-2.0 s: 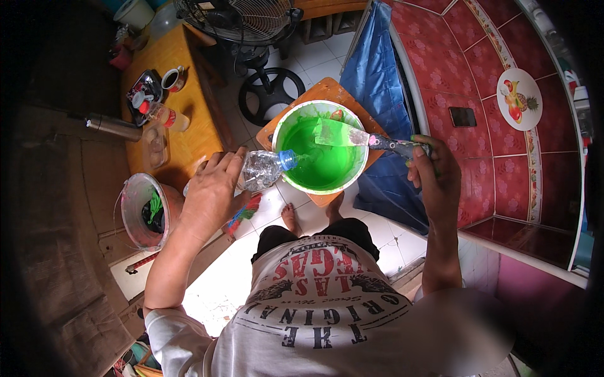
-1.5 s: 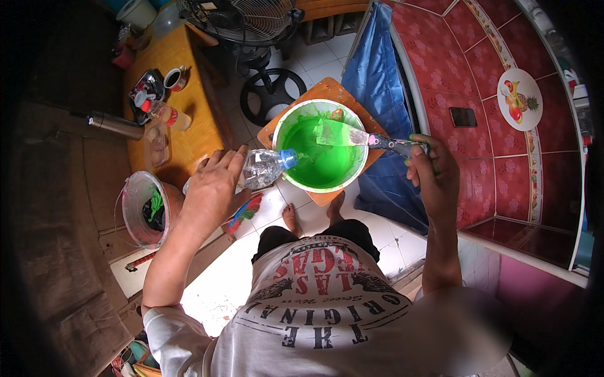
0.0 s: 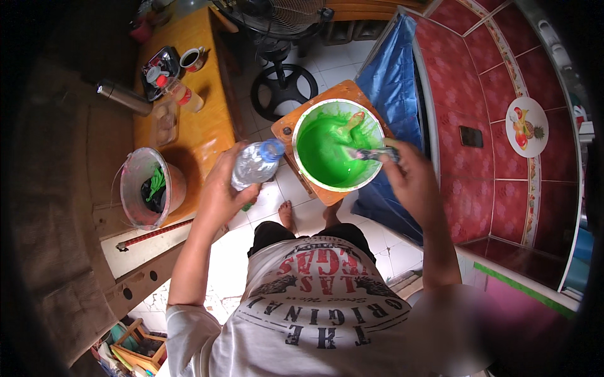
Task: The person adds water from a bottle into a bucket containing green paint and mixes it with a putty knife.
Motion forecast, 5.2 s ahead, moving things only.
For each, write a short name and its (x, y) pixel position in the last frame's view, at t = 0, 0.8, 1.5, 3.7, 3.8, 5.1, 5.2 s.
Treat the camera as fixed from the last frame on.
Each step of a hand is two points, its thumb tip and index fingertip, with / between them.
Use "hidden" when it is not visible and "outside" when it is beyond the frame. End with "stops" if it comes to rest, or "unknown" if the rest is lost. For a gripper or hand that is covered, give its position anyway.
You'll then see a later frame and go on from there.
clear plastic water bottle with blue neck: (253, 166) (200, 182) (202, 178) (193, 156) stops
paint-stained putty knife: (364, 154) (329, 142) (333, 159) (344, 147) (343, 144) (351, 154) (348, 152)
left hand: (256, 186)/(242, 145) (210, 185)/(184, 175) (214, 180)/(188, 171) (208, 157)/(181, 151) (209, 158)/(181, 151) (216, 178)/(187, 173) (219, 181)/(192, 175)
right hand: (386, 158)/(387, 145) (329, 147)/(337, 138) (338, 162)/(344, 149) (347, 154)/(352, 141) (346, 153)/(350, 140) (352, 162)/(357, 149) (351, 161)/(356, 149)

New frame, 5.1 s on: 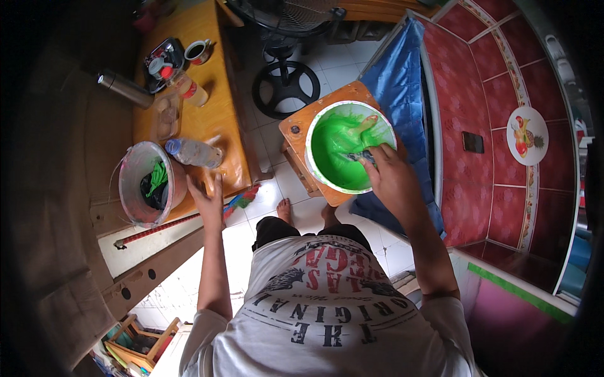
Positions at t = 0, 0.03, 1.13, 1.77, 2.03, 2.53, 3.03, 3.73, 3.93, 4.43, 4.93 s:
paint-stained putty knife: (361, 156) (359, 155) (371, 174) (370, 180) (380, 156) (364, 151) (353, 153) (369, 170) (368, 168) (367, 164) (330, 179)
white bucket of green paint: (349, 148) (349, 148) (349, 148) (352, 155) (356, 151) (352, 156) (350, 156) (349, 165) (353, 171) (361, 178) (355, 172)
wooden-handled paintbrush: (364, 125) (364, 125) (368, 124) (350, 117) (358, 112) (349, 115) (344, 116) hidden hidden hidden hidden
left hand: (220, 176)/(190, 170) (223, 178)/(194, 172) (369, 124)/(364, 112) (352, 120)/(349, 110) (357, 117)/(357, 107) (351, 120)/(348, 111) (346, 119)/(343, 111) (346, 133)/(343, 126) (348, 142)/(346, 135) (352, 150)/(352, 144) (343, 144)/(341, 139)
right hand: (363, 164)/(368, 152) (362, 164)/(367, 151) (376, 181)/(382, 173) (376, 187)/(382, 178) (379, 171)/(386, 158) (363, 173)/(370, 152) (354, 177)/(354, 156) (370, 181)/(379, 173) (367, 183)/(376, 173) (371, 182)/(372, 168) (332, 190)/(336, 181)

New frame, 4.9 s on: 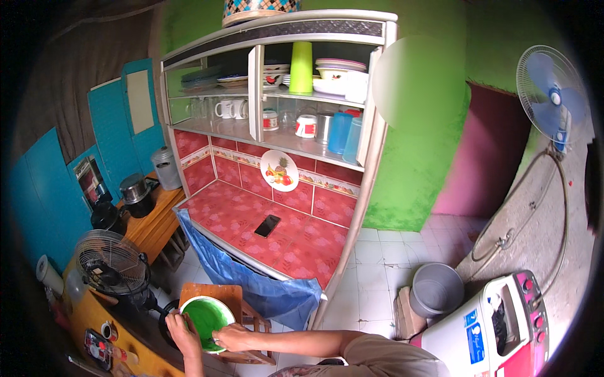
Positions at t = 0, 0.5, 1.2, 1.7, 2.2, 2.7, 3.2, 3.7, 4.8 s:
paint-stained putty knife: (215, 339) (220, 317) (224, 323) (222, 328) (212, 321) (206, 317) (197, 319) (217, 323) (226, 337)
right hand: (223, 343)/(220, 337) (227, 323)/(227, 320) (234, 326)/(230, 323) (231, 333)/(229, 330) (224, 330)/(219, 324) (219, 328)/(212, 321) (213, 330)/(207, 323) (222, 328)/(221, 323) (231, 336)/(227, 333)

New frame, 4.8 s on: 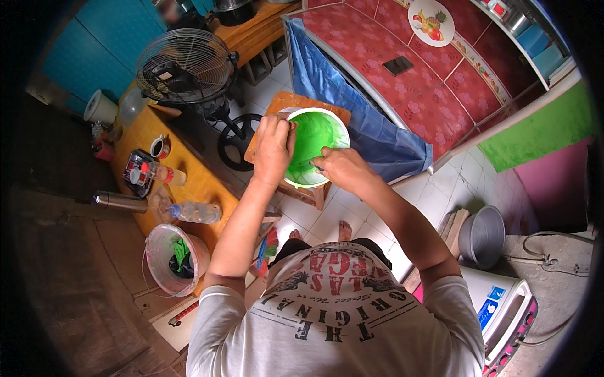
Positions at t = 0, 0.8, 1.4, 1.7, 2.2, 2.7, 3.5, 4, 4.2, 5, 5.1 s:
paint-stained putty knife: (317, 168) (319, 154) (300, 167) (314, 163) (325, 139) (317, 155) (306, 166) (321, 133) (306, 152) (311, 136) (308, 136)
right hand: (325, 169)/(320, 164) (322, 162)/(327, 159) (297, 169)/(304, 168) (314, 167)/(321, 165) (327, 146)/(334, 146) (319, 164)/(325, 165) (305, 169)/(311, 166) (321, 142)/(327, 139) (307, 161)/(313, 158) (322, 154)/(319, 141) (321, 155)/(317, 142)

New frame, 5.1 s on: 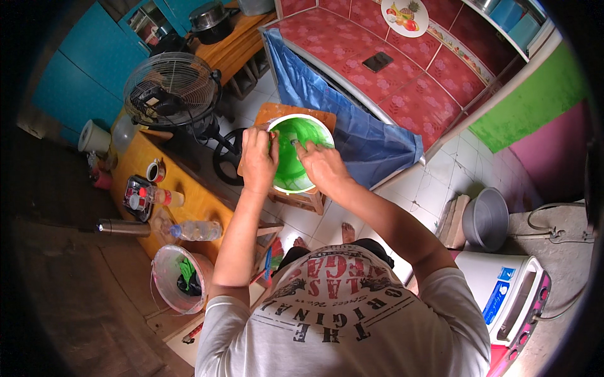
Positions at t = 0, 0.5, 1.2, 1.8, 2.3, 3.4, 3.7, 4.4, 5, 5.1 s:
paint-stained putty knife: (295, 144) (302, 138) (295, 173) (293, 161) (306, 162) (293, 175) (292, 166) (290, 163) (283, 161) (283, 162)
white bucket of green paint: (298, 153) (295, 152) (297, 151) (297, 153) (297, 153) (297, 154) (294, 154) (293, 153) (284, 152) (284, 152)
wooden-handled paintbrush: (274, 137) (272, 136) (271, 135) (270, 136) (271, 137) (270, 139) (266, 141) (263, 140) (250, 143) (249, 144)
left hand: (274, 136)/(270, 136) (273, 134)/(268, 133) (272, 134)/(268, 133) (271, 136)/(267, 135) (273, 136)/(268, 135) (271, 138)/(265, 138) (268, 139)/(264, 136) (266, 137)/(261, 135) (255, 137)/(250, 139) (255, 137)/(249, 139)
right hand: (310, 160)/(305, 149) (312, 150)/(310, 139) (292, 177)/(301, 175) (291, 165)/(295, 156) (312, 167)/(314, 162) (290, 178)/(297, 174) (293, 167)/(299, 162) (293, 170)/(298, 167) (298, 174)/(291, 163) (298, 173)/(291, 162)

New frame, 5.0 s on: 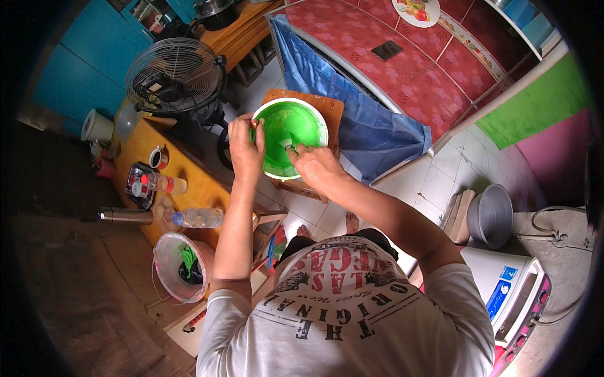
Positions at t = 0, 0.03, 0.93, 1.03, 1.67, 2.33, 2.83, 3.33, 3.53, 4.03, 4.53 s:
paint-stained putty knife: (289, 148) (288, 148) (295, 128) (294, 138) (305, 142) (312, 145) (291, 158) (308, 142) (301, 130) (290, 129) (283, 136)
white bucket of green paint: (290, 139) (289, 139) (291, 139) (293, 139) (292, 139) (295, 142) (295, 141) (289, 137) (282, 134) (273, 130) (272, 130)
wooden-handled paintbrush: (254, 129) (254, 129) (259, 126) (260, 126) (262, 126) (271, 127) (264, 130) (256, 128) (249, 126) (242, 123) (239, 123)
left hand: (260, 122)/(254, 125) (260, 122)/(254, 125) (264, 122)/(258, 122) (264, 122)/(259, 122) (266, 124)/(258, 123) (273, 127)/(265, 129) (268, 130)/(261, 128) (259, 126)/(253, 126) (253, 124)/(247, 125) (246, 122)/(240, 125) (244, 122)/(236, 126)
right hand: (303, 161)/(296, 150) (303, 160)/(296, 148) (310, 142)/(299, 131) (309, 148)/(298, 136) (314, 153)/(307, 137) (311, 151)/(320, 147) (290, 161)/(295, 155) (313, 146)/(318, 144) (304, 134)/(311, 132) (290, 128)/(299, 123) (280, 132)/(292, 125)

